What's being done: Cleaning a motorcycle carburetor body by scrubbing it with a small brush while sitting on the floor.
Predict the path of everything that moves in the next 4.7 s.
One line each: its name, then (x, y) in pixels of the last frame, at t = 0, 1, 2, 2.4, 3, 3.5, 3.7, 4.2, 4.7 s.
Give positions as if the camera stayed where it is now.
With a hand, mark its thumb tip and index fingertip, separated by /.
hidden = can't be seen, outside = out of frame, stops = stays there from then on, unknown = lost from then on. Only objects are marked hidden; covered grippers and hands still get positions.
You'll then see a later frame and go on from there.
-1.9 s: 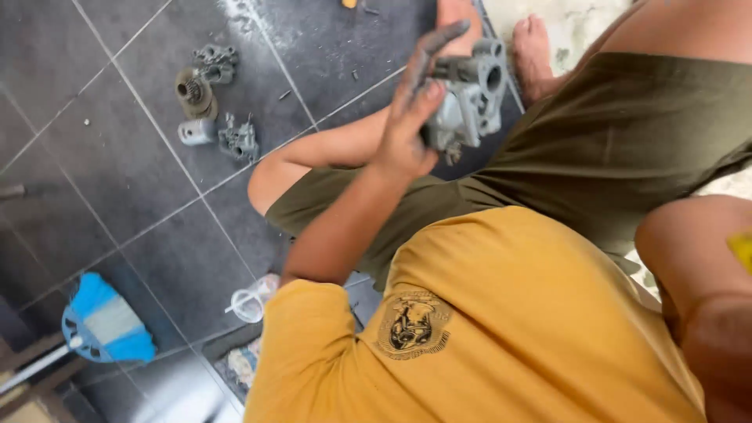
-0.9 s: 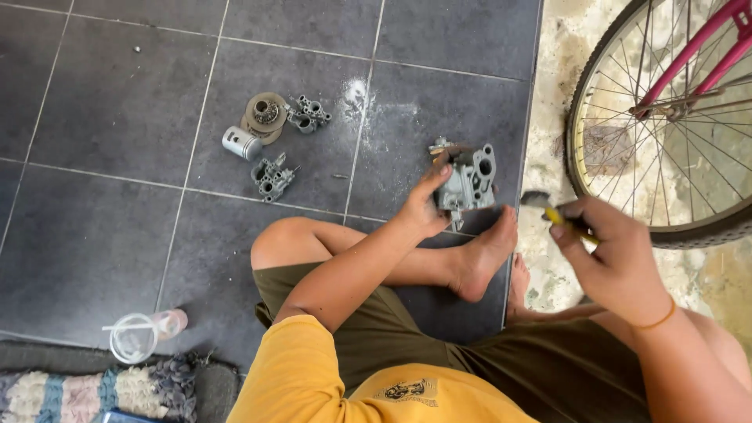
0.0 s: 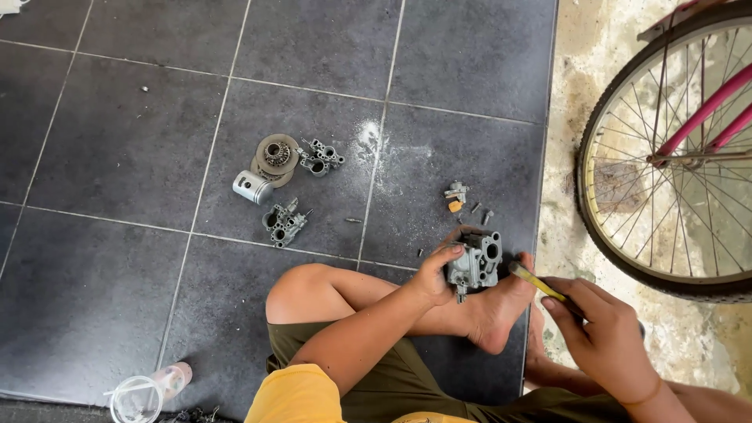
gray metal carburetor body: (475, 261) (473, 268) (465, 256) (465, 250) (464, 254) (465, 256) (461, 250) (447, 253) (440, 244)
small yellow-handled brush: (552, 293) (558, 287) (527, 279) (537, 273) (536, 290) (538, 283) (526, 292) (491, 298) (528, 289)
left hand: (460, 252)/(482, 233) (453, 263)/(487, 246) (449, 251)/(477, 234) (452, 248)/(468, 227) (448, 249)/(461, 229) (447, 250)/(468, 232) (447, 253)/(456, 230) (439, 255)/(438, 232) (412, 235)/(426, 228)
right hand: (550, 305)/(547, 286) (558, 300)/(554, 278) (528, 288)/(520, 271) (541, 279)/(532, 261) (534, 290)/(517, 278) (545, 288)/(521, 271) (535, 303)/(516, 272) (494, 304)/(489, 282) (526, 302)/(521, 284)

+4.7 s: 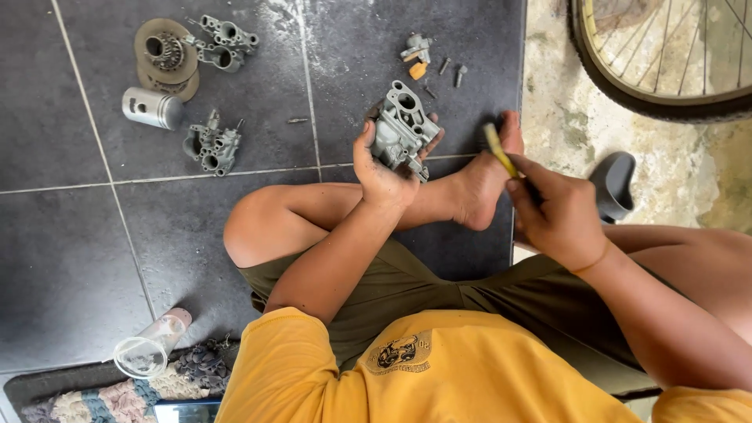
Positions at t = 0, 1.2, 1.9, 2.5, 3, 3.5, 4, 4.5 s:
gray metal carburetor body: (403, 128) (450, 150) (490, 189) (483, 185) (428, 155) (425, 161) (434, 165) (443, 155)
small yellow-handled brush: (515, 173) (557, 166) (548, 169) (526, 186) (509, 193) (496, 193) (533, 183) (526, 180)
left hand: (365, 122)/(383, 107) (475, 195)/(441, 102) (508, 223)/(510, 168) (481, 235)/(463, 121) (418, 169)/(419, 120) (419, 176)/(416, 115) (442, 193)/(431, 114) (428, 151)/(449, 116)
right hand: (512, 188)/(506, 167) (556, 181)/(556, 163) (523, 169)/(524, 170) (521, 174)/(509, 176) (506, 204)/(500, 174) (505, 200)/(488, 181) (535, 194)/(529, 167) (528, 190)/(520, 165)

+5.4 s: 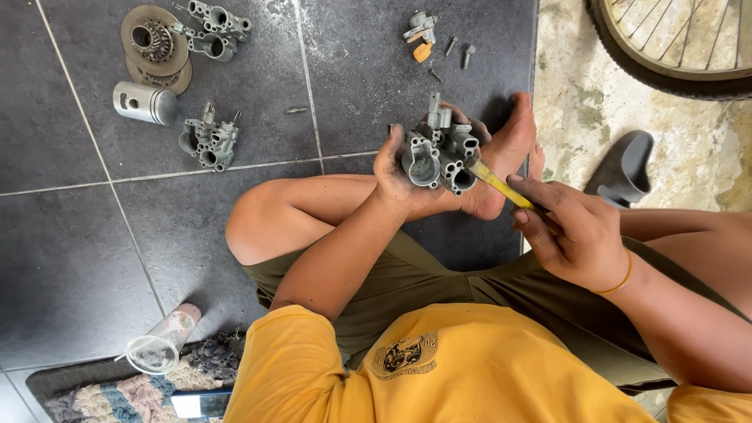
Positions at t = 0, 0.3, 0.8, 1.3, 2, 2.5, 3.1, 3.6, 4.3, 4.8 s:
gray metal carburetor body: (439, 153) (442, 158) (439, 167) (448, 164) (465, 172) (467, 168) (470, 179) (464, 170) (458, 168) (430, 141)
small yellow-handled brush: (524, 202) (523, 201) (544, 202) (521, 209) (524, 202) (526, 196) (526, 206) (513, 193) (524, 193) (521, 185)
left hand: (397, 128)/(450, 114) (407, 145)/(453, 123) (411, 186)/(453, 145) (437, 186)/(464, 145) (464, 194)/(481, 159) (462, 191)/(481, 157) (473, 201)/(486, 167) (468, 190)/(479, 152) (456, 182)/(483, 135) (408, 137)/(447, 94)
right hand: (520, 210)/(515, 181) (521, 208)/(517, 180) (547, 212)/(538, 180) (533, 228)/(517, 194) (534, 226)/(517, 185) (533, 224)/(510, 185) (533, 226)/(507, 193) (524, 218)/(497, 182) (530, 206)/(516, 180) (531, 198)/(511, 168)

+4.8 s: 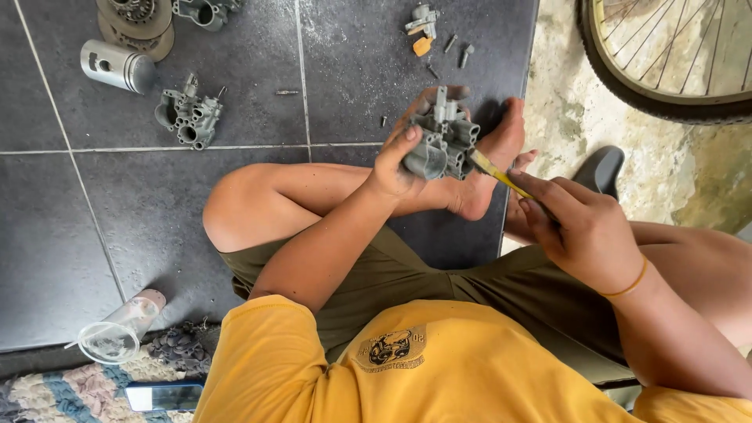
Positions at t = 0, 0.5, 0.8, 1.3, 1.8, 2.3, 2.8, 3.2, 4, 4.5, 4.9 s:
gray metal carburetor body: (441, 142) (444, 145) (447, 153) (444, 159) (460, 156) (470, 161) (454, 161) (464, 168) (487, 198) (480, 198) (481, 191)
small yellow-handled brush: (525, 194) (540, 191) (533, 196) (542, 202) (531, 194) (517, 197) (554, 190) (562, 185) (546, 201) (546, 206) (535, 197)
left hand: (419, 136)/(462, 96) (422, 145)/(467, 101) (426, 152)/(469, 110) (415, 150)/(479, 119) (456, 180)/(488, 113) (476, 192)/(480, 99) (437, 164)/(467, 91) (467, 198)/(493, 115) (487, 232)/(504, 130) (481, 235)/(498, 119) (483, 227)/(498, 116)
right hand: (533, 207)/(517, 176) (542, 202)/(531, 171) (536, 209)/(525, 175) (547, 206)/(535, 181) (545, 208)/(527, 178) (520, 202)/(516, 188) (561, 194)/(562, 175) (555, 189)/(538, 173) (549, 208)/(540, 197) (551, 213)/(544, 219) (532, 204)/(527, 199)

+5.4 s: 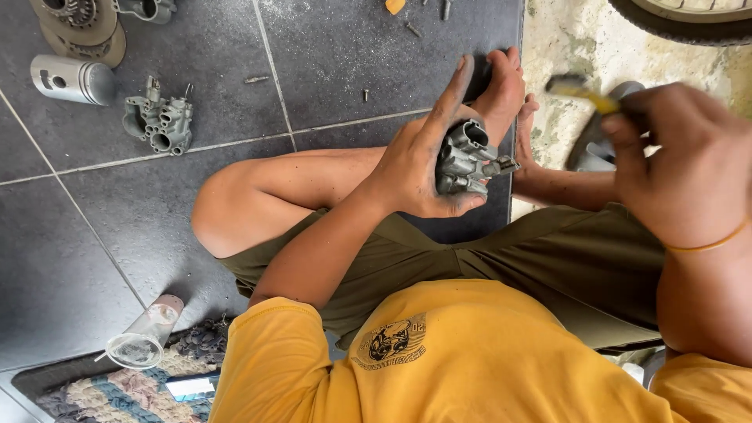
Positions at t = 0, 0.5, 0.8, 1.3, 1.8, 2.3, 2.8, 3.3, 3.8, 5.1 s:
gray metal carburetor body: (469, 159) (474, 175) (483, 171) (486, 158) (482, 153) (483, 163) (475, 174) (443, 136) (434, 151) (429, 151)
small yellow-handled brush: (620, 110) (561, 144) (580, 146) (578, 146) (579, 154) (583, 155) (588, 148) (577, 152) (563, 168) (553, 172)
left hand: (483, 199)/(462, 68) (491, 204)/(486, 116) (498, 196)/(484, 164) (498, 179)/(506, 174) (496, 185)/(481, 157) (501, 195)/(472, 182) (497, 217)/(442, 173) (396, 113)/(462, 62) (387, 114)/(463, 103) (386, 111)/(448, 112)
right hand: (612, 123)/(624, 116) (562, 154)/(567, 144) (577, 153)/(584, 137) (579, 155)/(588, 138) (579, 160)/(586, 142) (581, 160)/(587, 143) (585, 155)/(595, 137) (572, 159)/(579, 141) (559, 177)/(557, 156) (551, 180)/(552, 163)

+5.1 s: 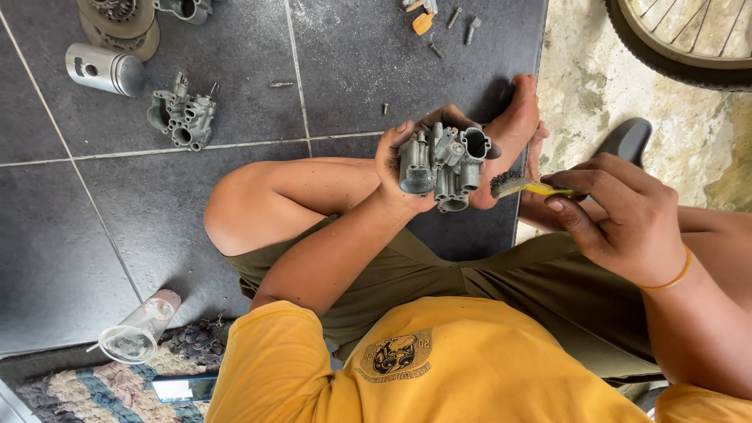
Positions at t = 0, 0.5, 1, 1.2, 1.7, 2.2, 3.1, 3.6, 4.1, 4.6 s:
gray metal carburetor body: (443, 165) (456, 146) (464, 140) (469, 143) (449, 136) (468, 149) (457, 144) (466, 136) (433, 92) (388, 55)
small yellow-handled brush: (562, 192) (569, 180) (552, 178) (549, 178) (512, 187) (589, 147) (576, 143) (598, 137) (547, 122) (447, 89)
left hand: (404, 124)/(463, 129) (418, 128)/(460, 104) (458, 164)/(444, 71) (467, 172)/(448, 73) (409, 117)/(466, 88) (429, 127)/(487, 101) (425, 125)/(482, 98) (467, 137)/(472, 102) (451, 91)/(435, 65) (401, 43)/(375, 34)
right hand: (559, 199)/(561, 183) (571, 185)/(568, 170) (560, 191)/(545, 163) (551, 192)/(535, 167) (527, 189)/(521, 172) (585, 168)/(576, 156) (575, 158)/(571, 151) (577, 146)/(568, 147) (553, 130)/(551, 118) (450, 105)/(447, 70)

